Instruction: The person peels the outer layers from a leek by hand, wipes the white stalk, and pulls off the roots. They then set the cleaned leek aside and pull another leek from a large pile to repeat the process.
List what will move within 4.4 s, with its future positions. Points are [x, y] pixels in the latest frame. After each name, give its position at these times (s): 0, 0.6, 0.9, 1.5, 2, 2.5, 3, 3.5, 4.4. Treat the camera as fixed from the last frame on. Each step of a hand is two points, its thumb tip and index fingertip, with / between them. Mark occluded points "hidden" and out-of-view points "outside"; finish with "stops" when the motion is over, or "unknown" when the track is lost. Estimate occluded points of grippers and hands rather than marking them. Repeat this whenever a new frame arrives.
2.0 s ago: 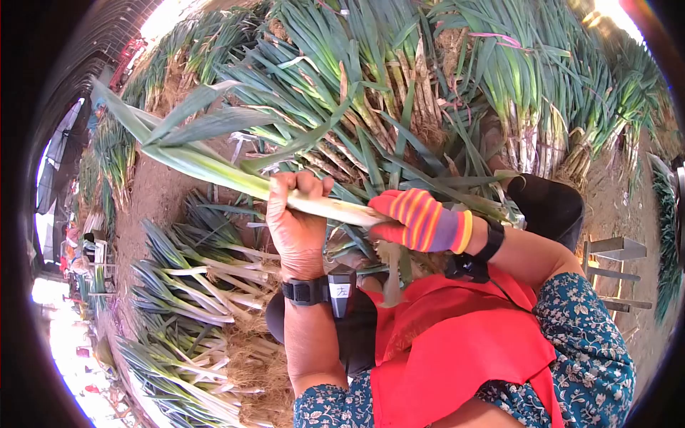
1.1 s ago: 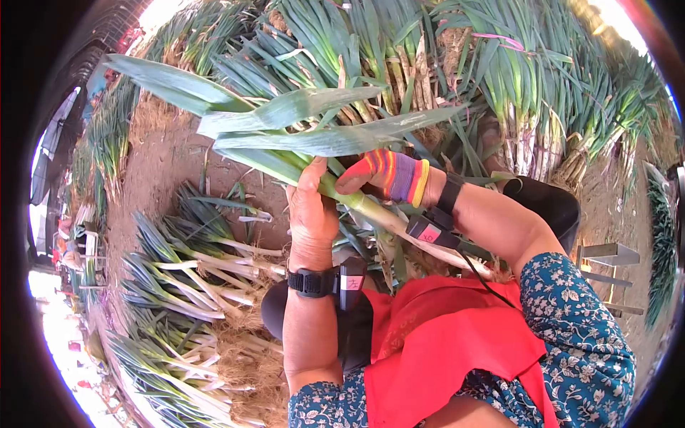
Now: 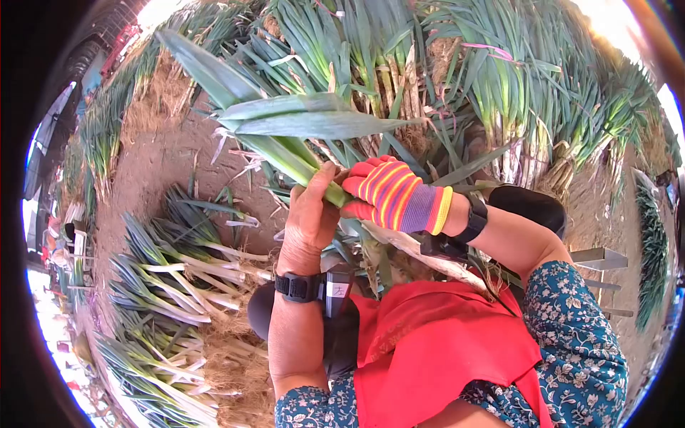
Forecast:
leek with long white stalk: [334, 194] [361, 185] [339, 177] [334, 168] [345, 173] [338, 175] [332, 176] [306, 186] [312, 186]
left hand: [327, 166]/[343, 166] [349, 170]/[353, 169] [322, 172]/[327, 163] [325, 166]/[325, 146] [338, 175]/[341, 154] [337, 188]/[329, 158] [318, 160]/[320, 161] [287, 171]/[291, 169] [305, 181]/[298, 176]
right hand: [348, 208]/[354, 187] [381, 279]/[377, 266] [416, 259]/[404, 236] [395, 240]/[393, 224] [425, 241]/[418, 233] [415, 235]/[411, 226] [350, 195]/[354, 176] [411, 160]/[418, 156] [426, 161]/[436, 161]

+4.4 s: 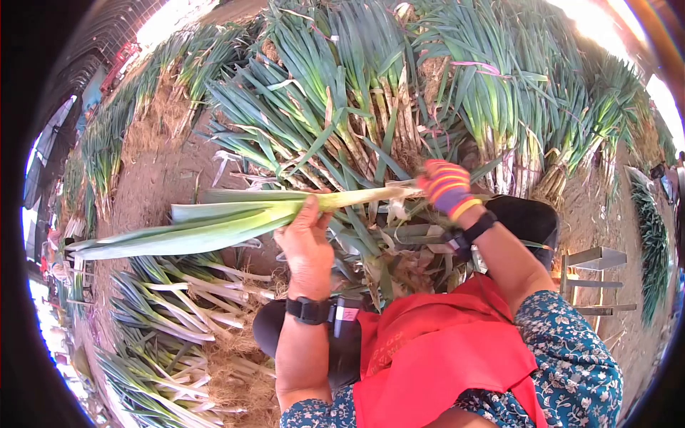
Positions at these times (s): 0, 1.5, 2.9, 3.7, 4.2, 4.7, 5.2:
leek with long white stalk: [316, 203] [317, 196] [279, 193] [307, 187] [303, 194] [292, 197] [288, 204]
left hand: [310, 199]/[302, 194] [294, 181]/[314, 179] [285, 187]/[299, 183] [298, 179]/[301, 177] [288, 189]/[292, 187] [282, 192]/[288, 190] [283, 199]/[283, 199]
right hand: [421, 177]/[430, 177] [442, 235]/[442, 210] [467, 220]/[461, 210] [387, 221]/[382, 221] [427, 240]/[423, 210] [371, 195]/[375, 209] [439, 257]/[440, 248]

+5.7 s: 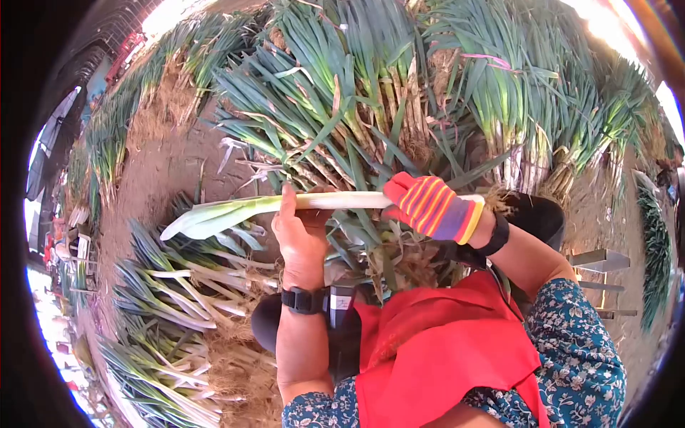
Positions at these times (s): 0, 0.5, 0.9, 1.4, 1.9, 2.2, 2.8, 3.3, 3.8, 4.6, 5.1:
leek with long white stalk: [300, 201] [326, 198] [335, 197] [322, 200] [304, 212] [279, 226] [281, 239] [278, 260] [228, 265] hidden hidden
left hand: [285, 188]/[303, 188] [318, 187]/[328, 185] [328, 185]/[338, 182] [334, 195]/[341, 185] [296, 210]/[292, 199] [234, 226]/[228, 216] [316, 232]/[314, 224] unknown
right hand: [395, 212]/[395, 189] [408, 207]/[414, 202] [398, 213]/[400, 201] [405, 204]/[412, 202] [495, 203]/[498, 200] [498, 196]/[503, 185] [412, 242]/[413, 218] [413, 263]/[414, 258] [412, 253]/[409, 244] [411, 162]/[412, 155] [379, 139]/[389, 122]

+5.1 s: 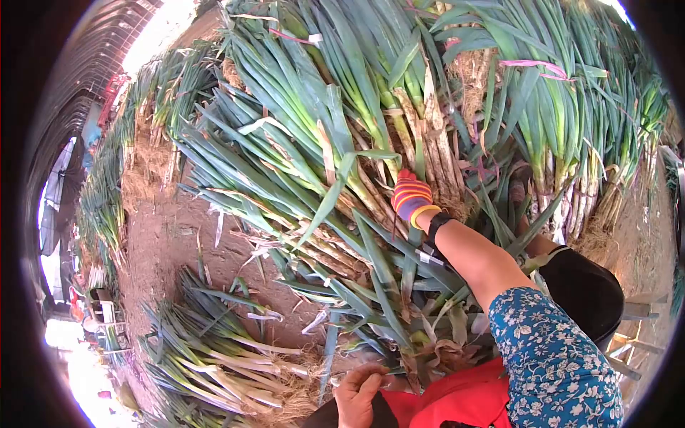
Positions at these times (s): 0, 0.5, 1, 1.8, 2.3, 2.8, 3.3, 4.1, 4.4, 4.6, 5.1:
leek with slender spreading leaves: [380, 134] [459, 247] outside outside outside outside outside outside outside outside outside
left hand: [377, 377]/[380, 370] [398, 392]/[405, 384] outside/[316, 426] outside outside [279, 426]/[268, 414] outside [314, 418]/[303, 411] [344, 426]/[311, 410] outside/[292, 425] outside
right hand: [397, 200]/[407, 173] [448, 303]/[451, 271] [442, 427]/[437, 399] outside/[436, 421] outside outside [472, 402]/[470, 388] [408, 386]/[414, 389] [435, 349]/[436, 347] [497, 358]/[493, 352] [549, 263]/[552, 265]

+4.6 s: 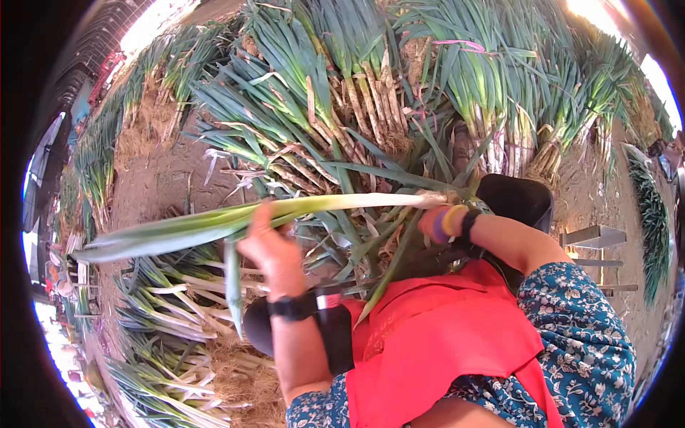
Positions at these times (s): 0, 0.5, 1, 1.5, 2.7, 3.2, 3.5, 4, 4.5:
leek with slender spreading leaves: [273, 211] [206, 260] [209, 267] [231, 264] [227, 290] [111, 311] hidden hidden hidden
left hand: [268, 204]/[258, 205] [132, 285]/[138, 278] [154, 285]/[152, 267] [264, 254]/[268, 243] [225, 283]/[225, 278] [117, 308]/[119, 307] [281, 213]/[283, 212] [353, 189]/[355, 191] [361, 175]/[362, 177]
right hand: [437, 237]/[433, 234] [476, 173]/[479, 174] [408, 213]/[403, 189] [379, 230]/[375, 201] [464, 172]/[467, 165] [400, 190]/[400, 182] [393, 148]/[395, 138] [382, 112]/[395, 113] [384, 127]/[380, 129]

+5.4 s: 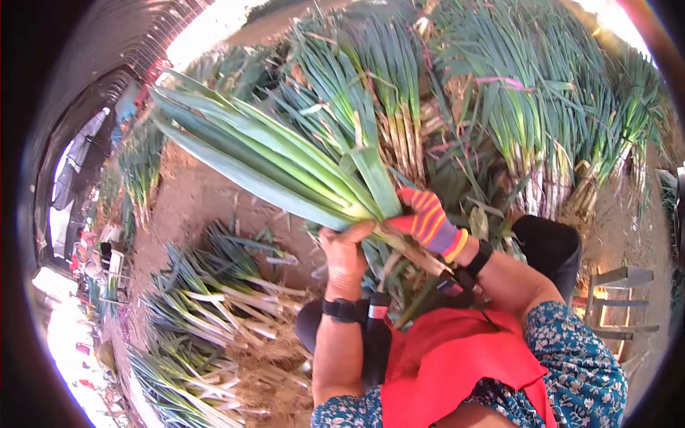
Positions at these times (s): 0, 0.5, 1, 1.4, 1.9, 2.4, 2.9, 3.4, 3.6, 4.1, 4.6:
thick leek with broad leaves: [359, 212] [321, 231] [336, 220] [340, 181] [323, 235] [330, 238] [313, 250] [331, 245] [330, 249] [299, 261] [295, 268]
left hand: [370, 223]/[357, 200] [319, 238]/[306, 220] [339, 226]/[321, 208] [429, 278]/[421, 275] [333, 226]/[329, 222] [344, 233]/[345, 225] [317, 251]/[317, 238] [345, 255]/[340, 233] [340, 253]/[337, 236] [295, 264]/[291, 256] [266, 262]/[273, 257]
right hand: [389, 227]/[388, 206] [477, 259]/[476, 232] [420, 281]/[421, 265] [419, 241]/[421, 226] [428, 251]/[425, 227] [378, 255]/[380, 240] [462, 212]/[467, 208] [366, 259]/[368, 236] [362, 262]/[363, 248] [511, 226]/[516, 224] [432, 273]/[429, 250]

